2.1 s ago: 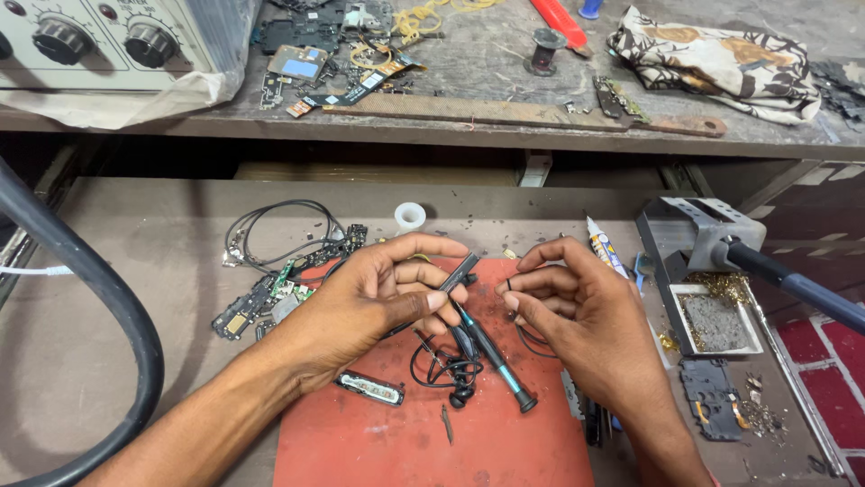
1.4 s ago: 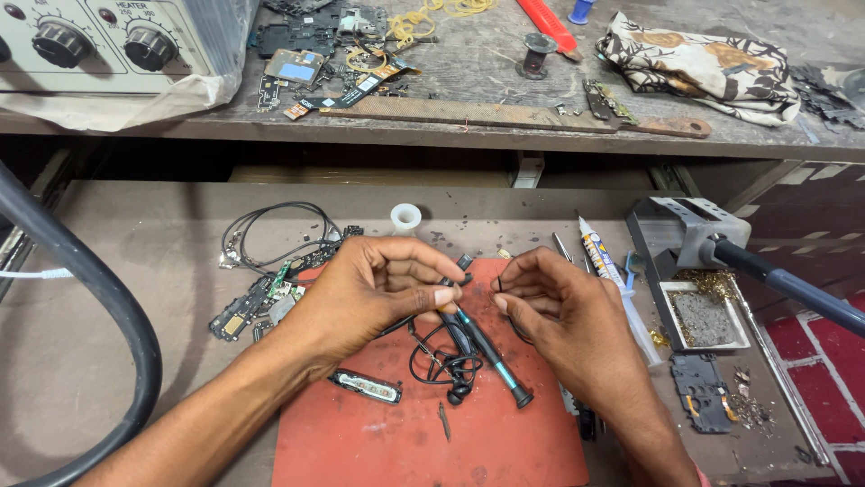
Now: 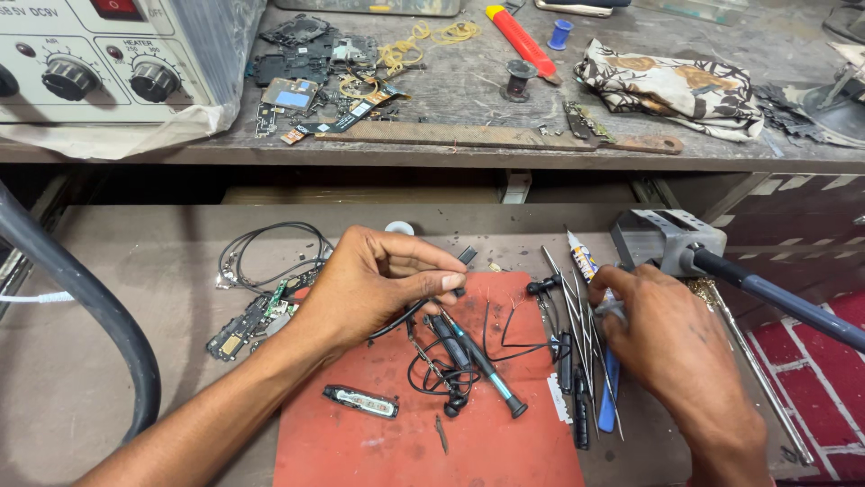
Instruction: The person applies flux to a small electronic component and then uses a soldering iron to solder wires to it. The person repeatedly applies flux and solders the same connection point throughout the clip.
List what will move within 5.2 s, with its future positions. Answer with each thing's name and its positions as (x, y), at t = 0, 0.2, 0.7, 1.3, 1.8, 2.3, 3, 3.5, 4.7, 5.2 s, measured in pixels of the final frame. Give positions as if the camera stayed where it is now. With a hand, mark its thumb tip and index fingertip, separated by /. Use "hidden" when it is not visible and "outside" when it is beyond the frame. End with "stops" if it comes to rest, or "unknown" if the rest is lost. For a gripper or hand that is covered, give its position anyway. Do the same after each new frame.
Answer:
flux syringe with blue label: (597, 285) (614, 276) (599, 229) (582, 261) (594, 261) (630, 245) (669, 224) (615, 233) (578, 237) (576, 236)
black neckband earphone module with wires: (456, 269) (458, 266) (456, 261) (439, 295) (433, 296) (441, 266) (457, 277) (459, 290) (451, 309) (453, 309)
left hand: (450, 277)/(459, 271) (451, 275)/(460, 269) (458, 271)/(463, 264) (453, 305)/(459, 296) (422, 328)/(430, 310) (442, 284)/(448, 280) (459, 284)/(466, 287) (466, 300)/(468, 305) (468, 319)/(463, 326) (468, 319)/(462, 327)
right hand: (609, 320)/(603, 291) (623, 288)/(614, 264) (628, 281)/(623, 226) (642, 361)/(595, 253) (686, 325)/(592, 245) (642, 262)/(619, 233) (706, 204)/(666, 209) (713, 200)/(628, 221) (674, 215)/(588, 226) (670, 210)/(581, 226)

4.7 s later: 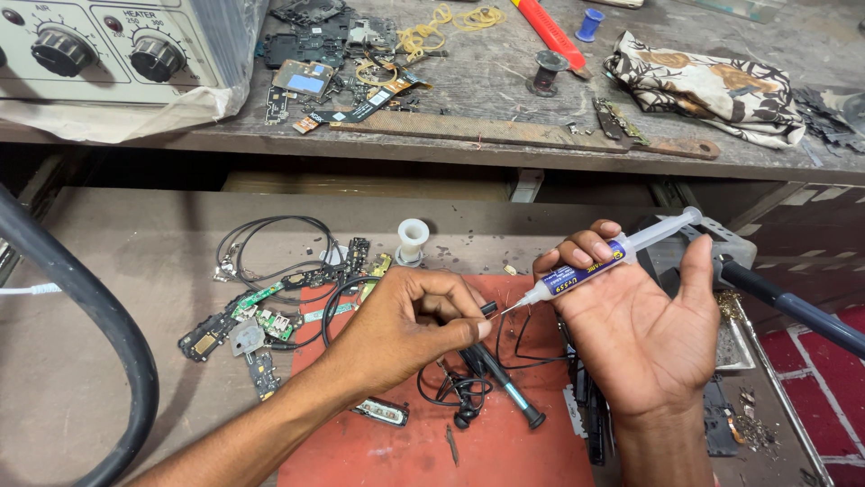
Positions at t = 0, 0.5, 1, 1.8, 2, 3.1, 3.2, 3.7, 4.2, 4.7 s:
flux syringe with blue label: (615, 253) (613, 252) (615, 256) (624, 268) (635, 268) (650, 264) (650, 264) (649, 265) (635, 267) (631, 268)
left hand: (485, 329)/(479, 336) (486, 330)/(479, 338) (486, 331)/(479, 339) (476, 328)/(473, 332) (474, 323)/(468, 330) (471, 321)/(465, 330) (470, 321)/(464, 330) (469, 320)/(465, 326) (472, 320)/(468, 327) (478, 320)/(478, 326)
right hand: (714, 230)/(622, 238) (710, 224)/(614, 237) (728, 230)/(615, 246) (773, 236)/(640, 272) (791, 244)/(649, 269) (812, 237)/(662, 254) (808, 236)/(661, 248) (792, 239)/(673, 251) (758, 238)/(657, 250) (750, 239)/(653, 251)

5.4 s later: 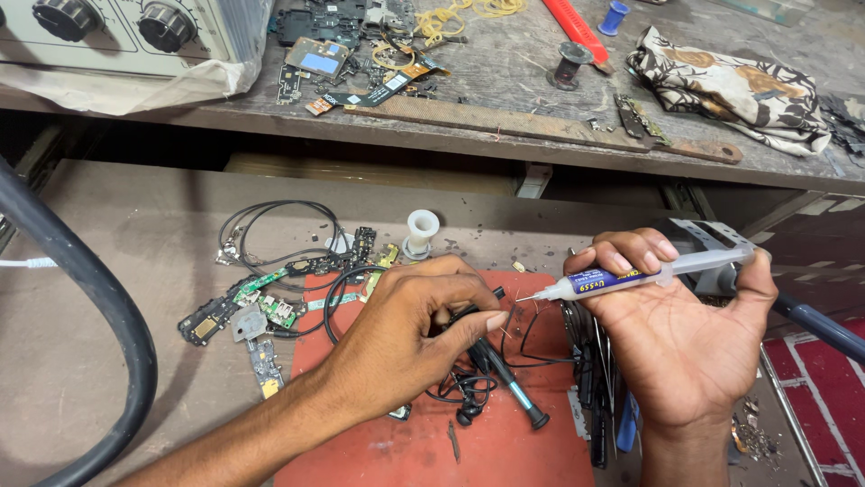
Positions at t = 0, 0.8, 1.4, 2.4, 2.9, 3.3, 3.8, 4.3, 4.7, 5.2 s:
flux syringe with blue label: (649, 275) (645, 277) (641, 275) (638, 275) (641, 276) (640, 277) (643, 276) (649, 273) (660, 270) (667, 273)
black neckband earphone module with wires: (462, 314) (461, 313) (461, 313) (460, 316) (460, 317) (461, 316) (460, 316) (459, 312) (464, 305) (469, 296)
left hand: (497, 321)/(493, 317) (494, 318)/(489, 315) (492, 320)/(491, 313) (489, 321)/(489, 313) (488, 321)/(490, 317) (489, 321)/(489, 313) (488, 321)/(491, 313) (490, 315)/(486, 311) (494, 310)/(492, 307) (491, 304)/(492, 299)
right hand: (777, 250)/(678, 260) (772, 249)/(672, 263) (765, 247)/(667, 261) (767, 245)/(663, 257) (774, 245)/(667, 257) (774, 246)/(665, 258) (777, 247)/(667, 258) (783, 246)/(675, 256) (796, 244)/(689, 255) (821, 251)/(695, 259)

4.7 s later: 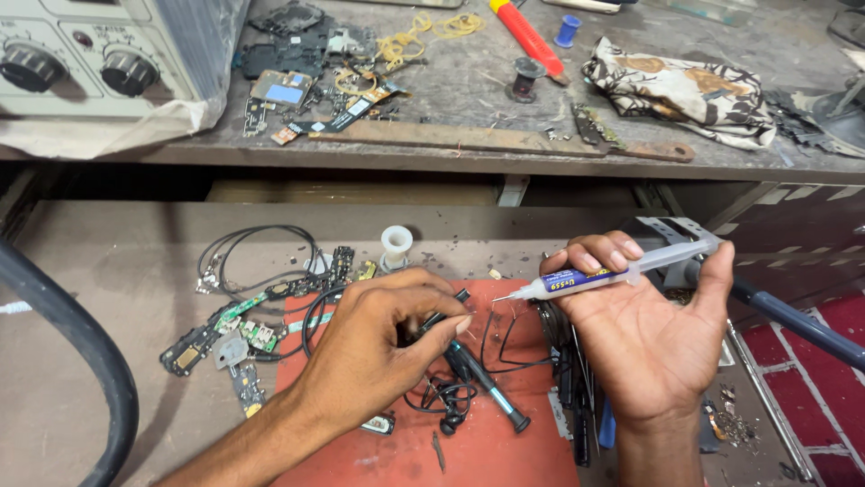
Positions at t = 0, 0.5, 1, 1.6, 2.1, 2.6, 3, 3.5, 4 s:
right hand: (738, 239)/(641, 257) (760, 243)/(647, 259) (766, 244)/(651, 258) (749, 243)/(642, 258) (735, 242)/(631, 261) (725, 238)/(627, 259) stops

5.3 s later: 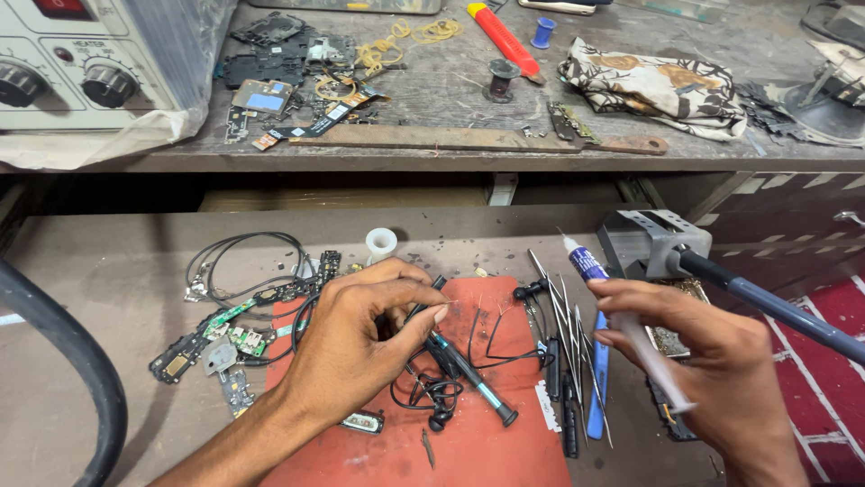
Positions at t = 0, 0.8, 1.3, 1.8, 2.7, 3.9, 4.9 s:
flux syringe with blue label: (622, 318) (604, 329) (607, 337) stops
blue and black soldering iron: (749, 292) (749, 292) (749, 292) (749, 292) (749, 292) (755, 293) (835, 324)
thin black earbud wire: (520, 356) (520, 356) (520, 356) (531, 397) (543, 439) stops
right hand: (606, 340)/(609, 302) (655, 375)/(585, 332) (514, 394)/(503, 358) (572, 422)/(558, 406) (570, 366)/(552, 349) (731, 277)/(742, 269) (850, 327)/(830, 335)

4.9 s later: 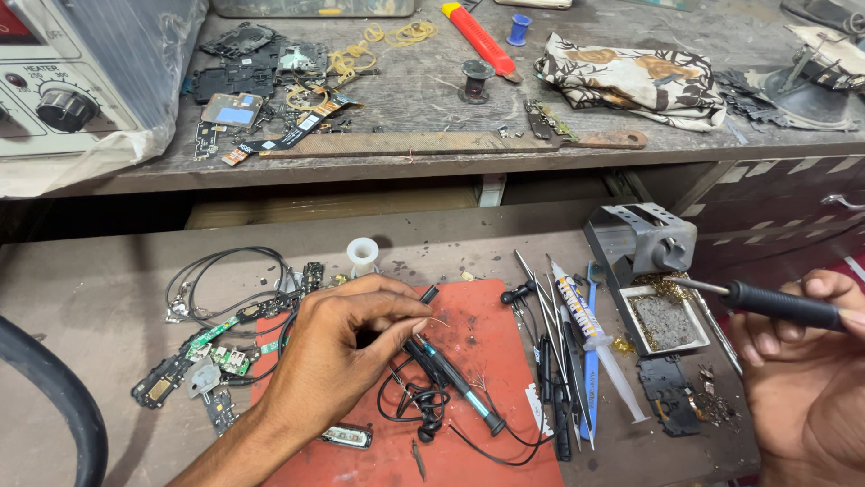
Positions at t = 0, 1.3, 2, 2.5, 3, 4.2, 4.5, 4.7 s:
blue and black soldering iron: (824, 314) (797, 297) (672, 272) (542, 233) (510, 233) (499, 237) stops
black neckband earphone module with wires: (412, 315) (413, 315) (357, 254) (353, 261) stops
left hand: (418, 326)/(424, 311) (419, 327)/(422, 318) (362, 266)/(364, 250) (359, 277)/(361, 256) stops
right hand: (839, 316)/(820, 325) (841, 287)/(772, 296) (653, 270)/(645, 263) (511, 238)/(514, 244) (479, 234)/(477, 249) (473, 239)/(468, 252) stops

